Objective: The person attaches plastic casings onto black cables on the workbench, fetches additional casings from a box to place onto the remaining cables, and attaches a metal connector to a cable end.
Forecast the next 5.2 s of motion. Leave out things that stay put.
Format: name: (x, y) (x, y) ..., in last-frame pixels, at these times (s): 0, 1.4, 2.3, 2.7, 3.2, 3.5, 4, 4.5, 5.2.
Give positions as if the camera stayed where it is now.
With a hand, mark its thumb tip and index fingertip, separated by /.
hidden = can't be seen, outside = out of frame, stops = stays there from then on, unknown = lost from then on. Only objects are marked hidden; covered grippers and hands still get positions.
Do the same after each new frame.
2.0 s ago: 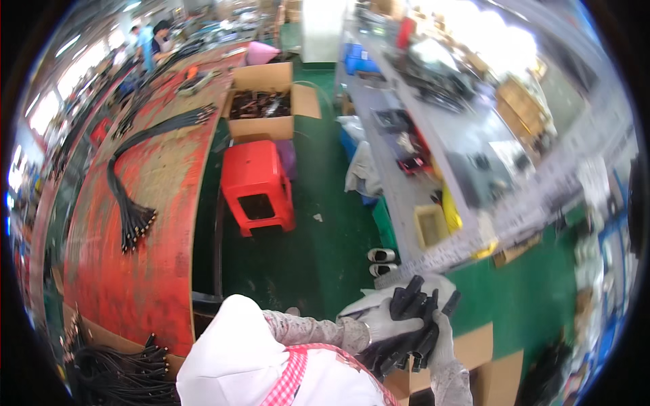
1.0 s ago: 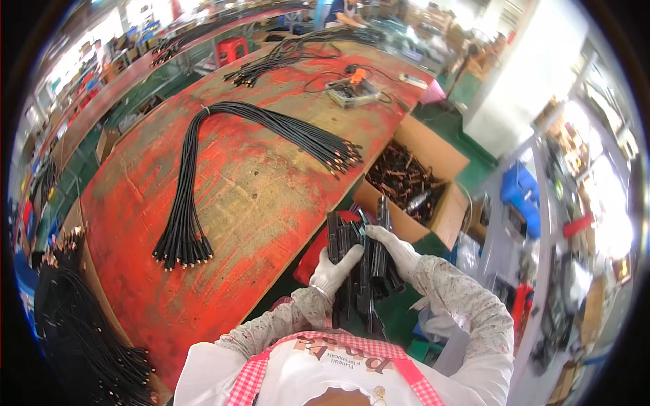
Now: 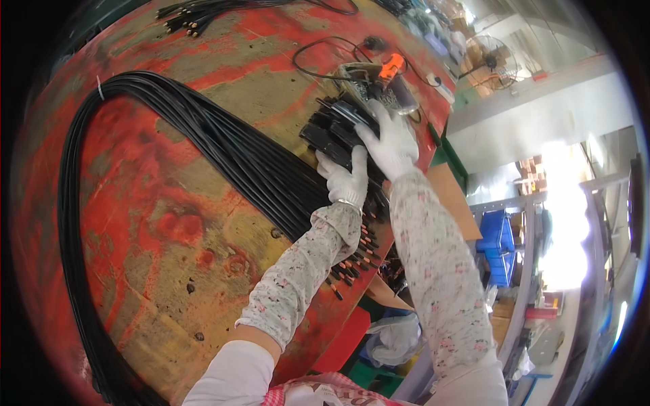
bunch of black plastic casings: (343, 132) (341, 147) (345, 141) (349, 138) (355, 139) (350, 152) stops
tied bundle of black cables: (183, 110) (183, 110) (183, 110) (177, 107) (178, 131) (185, 133) (174, 130) (179, 134) (203, 177)
red plastic stool: (343, 340) (355, 343) (373, 356) hidden hidden hidden hidden hidden hidden
left hand: (363, 149)/(316, 152) (310, 143)/(303, 140) (335, 176)/(311, 165) (339, 209)/(337, 187) (309, 228)/(305, 219) (306, 279)/(299, 264) (303, 268)/(291, 265) (274, 226)/(281, 226) (302, 248)/(301, 249)
right hand: (360, 130)/(374, 104) (312, 350)/(314, 341) (335, 188)/(339, 155) (333, 176)/(340, 154) (329, 192)/(335, 161) (328, 229)/(331, 202) (315, 248)/(314, 226) (307, 282)/(302, 285) (328, 237)/(318, 211)

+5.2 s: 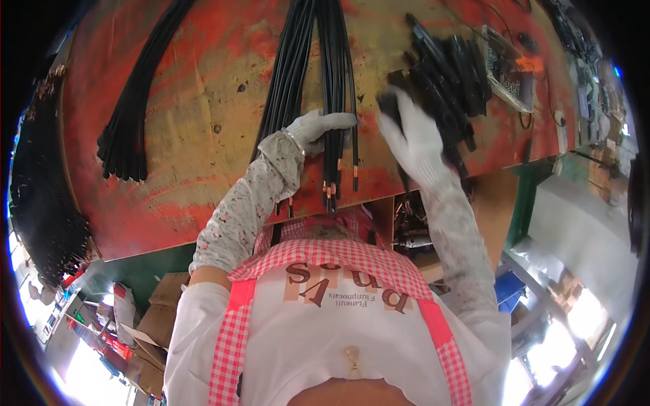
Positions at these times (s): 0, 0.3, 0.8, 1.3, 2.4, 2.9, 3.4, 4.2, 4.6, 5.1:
tied bundle of black cables: (313, 25) (314, 21) (310, 6) (314, 7) outside outside outside outside (305, 6) (313, 22)
black plastic casing: (394, 127) (369, 206) (361, 132) (392, 60) stops
black plastic casing: hidden (408, 110) (408, 110) (405, 87) (361, 164) (364, 125) (352, 125) (368, 57) stops
black plastic casing: hidden hidden hidden hidden hidden hidden hidden (427, 77) (430, 97) (347, 205)
left hand: (351, 119)/(351, 122) (356, 120)/(352, 121) (323, 118)/(335, 127) (338, 127)/(338, 131) (339, 121)/(339, 121) (328, 126)/(331, 124) (320, 131)/(326, 129) (347, 106)/(350, 107) (345, 129)/(345, 131) (347, 130)/(344, 133)
right hand: (377, 122)/(386, 101) (365, 204)/(368, 182) (354, 156)/(377, 126) (397, 103)/(412, 87) (352, 154)/(366, 149) (358, 120)/(381, 99) (359, 108)/(354, 102) (416, 104)/(422, 92) (415, 117)/(432, 103) (341, 208)/(347, 203)

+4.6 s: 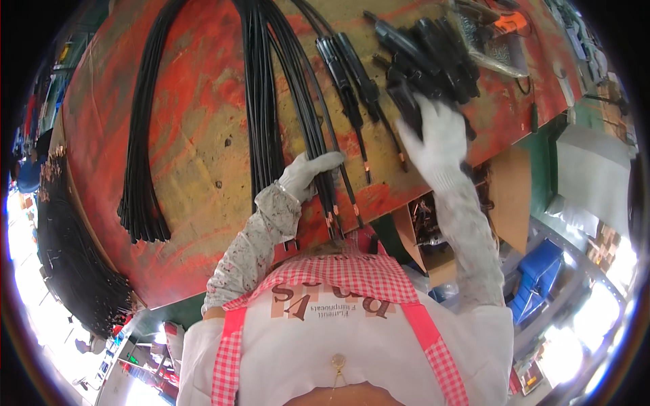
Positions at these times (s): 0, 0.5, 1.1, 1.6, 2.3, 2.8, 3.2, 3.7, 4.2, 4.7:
tied bundle of black cables: (264, 36) (266, 56) (263, 64) (257, 34) (258, 58) (241, 30) (240, 13) (247, 10) stops
black plastic casing: (406, 105) (348, 235) (339, 219) (291, 80) (291, 80) (291, 80) (291, 80) hidden hidden hidden
black plastic casing: hidden (427, 158) (427, 158) (427, 158) (347, 249) (308, 124) (295, 86) hidden hidden hidden
black plastic casing: hidden hidden hidden hidden hidden hidden hidden (440, 108) (425, 132) (479, 171)
left hand: (335, 155)/(338, 155) (336, 157)/(335, 159) (327, 158)/(328, 161) (312, 163)/(319, 158) (323, 165)/(320, 168) (282, 165)/(293, 160) (297, 155)/(302, 145) (309, 135)/(322, 132) (304, 132)/(319, 129) (316, 130)/(327, 126)
right hand: (401, 125)/(415, 105) (348, 233)/(355, 224) (344, 218)/(356, 202) (344, 133)/(369, 107) (349, 258)/(357, 242) (332, 140)/(335, 124) (339, 138)/(350, 119) (432, 109)/(450, 92) (418, 108)/(432, 104) (486, 163)/(496, 163)

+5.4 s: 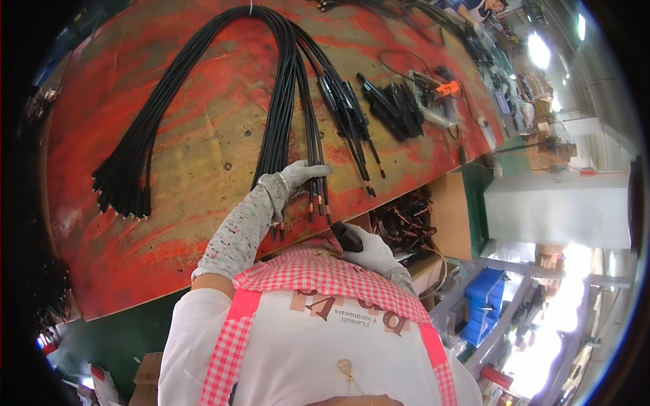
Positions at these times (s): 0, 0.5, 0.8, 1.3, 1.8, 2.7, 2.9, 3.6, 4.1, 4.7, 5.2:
tied bundle of black cables: (288, 56) (289, 52) (289, 46) (283, 39) (290, 43) (290, 48) (285, 49) (274, 36) (281, 37) (290, 32) (288, 36)
black plastic casing: (346, 238) (347, 217) (345, 218) (342, 190) (326, 118) hidden hidden hidden hidden hidden hidden
black plastic casing: hidden hidden (354, 213) (348, 177) (342, 102) (329, 181) (324, 180) (322, 129) hidden hidden hidden
black plastic casing: hidden hidden hidden hidden hidden hidden hidden hidden (380, 119) (410, 160) (316, 220)
left hand: (330, 169)/(324, 173) (322, 170)/(322, 176) (322, 169)/(323, 176) (320, 168)/(327, 176) (315, 175)/(323, 182) (304, 169)/(306, 172) (294, 171)/(299, 172) (318, 146)/(312, 154) (296, 152)/(296, 159) (311, 212)/(311, 224) (315, 200)/(322, 208)
right hand: (345, 254)/(349, 222) (339, 231)/(344, 204) (337, 215)/(342, 203) (332, 172)/(334, 164) (332, 109)/(344, 95) (324, 169)/(345, 154) (315, 188)/(332, 164) (330, 157)/(334, 152) (372, 142)/(382, 128) (409, 164)/(419, 165) (307, 217)/(307, 216)

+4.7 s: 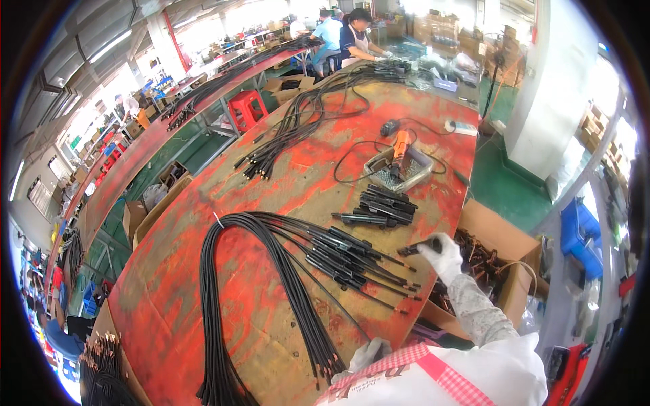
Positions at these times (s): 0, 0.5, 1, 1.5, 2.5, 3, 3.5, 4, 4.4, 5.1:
tied bundle of black cables: (261, 229) (262, 230) (269, 235) (267, 241) (262, 236) (263, 230) (264, 231) (267, 235) (268, 240) (273, 240)
black plastic casing: (419, 248) (384, 347) (394, 339) (359, 313) (312, 280) (322, 270) (327, 273) (327, 273) hidden hidden
black plastic casing: hidden hidden hidden (347, 225) (347, 225) (360, 218) (376, 220) (396, 296) (378, 358) (370, 328)
left hand: (380, 339)/(387, 345) (379, 327)/(389, 327) (347, 312)/(358, 312) (338, 318)/(360, 310) (326, 283)/(334, 282) (362, 281)/(336, 282) (325, 327)/(298, 318) (309, 316)/(304, 315) (347, 329)/(331, 320) (345, 318)/(334, 324)
right hand: (422, 248)/(431, 240) (377, 348)/(381, 342) (372, 332)/(381, 344) (347, 318)/(354, 306) (337, 282)/(334, 266) (386, 231)/(386, 216) (386, 231)/(388, 217) (389, 297)/(388, 294) (367, 368)/(373, 354) (350, 329)/(352, 331)

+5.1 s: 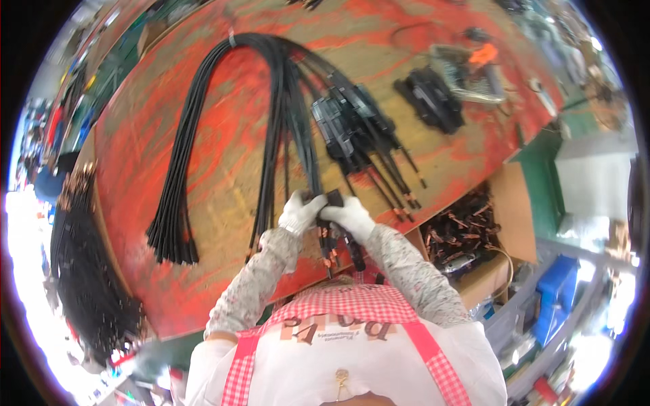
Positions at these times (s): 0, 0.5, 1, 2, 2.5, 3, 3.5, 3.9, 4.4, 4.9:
tied bundle of black cables: (282, 76) (280, 94) (277, 84) (278, 70) (275, 69) (279, 66) (277, 63) (271, 75) (277, 96) (277, 82)
black plastic casing: (343, 223) (361, 256) (334, 223) (314, 147) (330, 138) stops
black plastic casing: hidden hidden hidden hidden (423, 103) (422, 138) (447, 109) (425, 166) (355, 282) (350, 259)
left hand: (323, 197)/(309, 196) (326, 188)/(328, 195) (305, 192)/(313, 198) (285, 198)/(301, 203) (272, 199)/(290, 201) (270, 197)/(292, 201) (273, 192)/(296, 197) (304, 201)/(312, 204) (322, 195)/(319, 204) (331, 191)/(333, 199)
right hand: (322, 213)/(323, 215) (347, 229)/(341, 230) (325, 211)/(342, 191) (316, 186)/(327, 160) (412, 122)/(425, 104) (420, 171)/(436, 156) (431, 106)/(447, 104) (418, 169)/(427, 164) (353, 300)/(363, 280) (341, 272)/(355, 263)

